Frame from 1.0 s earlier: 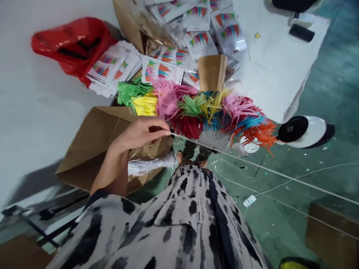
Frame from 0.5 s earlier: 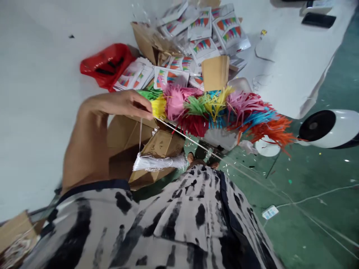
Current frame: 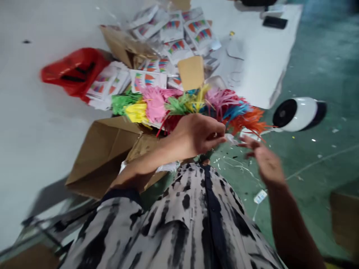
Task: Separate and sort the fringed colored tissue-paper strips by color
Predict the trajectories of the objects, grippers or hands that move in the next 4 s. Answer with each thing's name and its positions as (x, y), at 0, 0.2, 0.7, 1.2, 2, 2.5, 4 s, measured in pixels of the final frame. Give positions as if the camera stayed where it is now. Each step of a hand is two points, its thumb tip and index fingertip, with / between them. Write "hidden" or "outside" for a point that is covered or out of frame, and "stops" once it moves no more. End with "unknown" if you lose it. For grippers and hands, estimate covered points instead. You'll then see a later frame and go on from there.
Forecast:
thin white string: (234, 142) (244, 153) (240, 160) (251, 151) (238, 144) (240, 130) (255, 129)
left hand: (227, 140)/(220, 144) (245, 160)/(242, 162) (203, 137)/(196, 140) (252, 154)/(241, 155) (227, 119)/(220, 122) (238, 129)/(234, 132) (258, 125)/(254, 127)
right hand: (248, 148)/(234, 139) (244, 153)/(235, 161) (303, 187)/(297, 197) (261, 156)/(249, 158) (258, 171)/(253, 173) (241, 128)/(234, 130) (258, 131)/(255, 131)

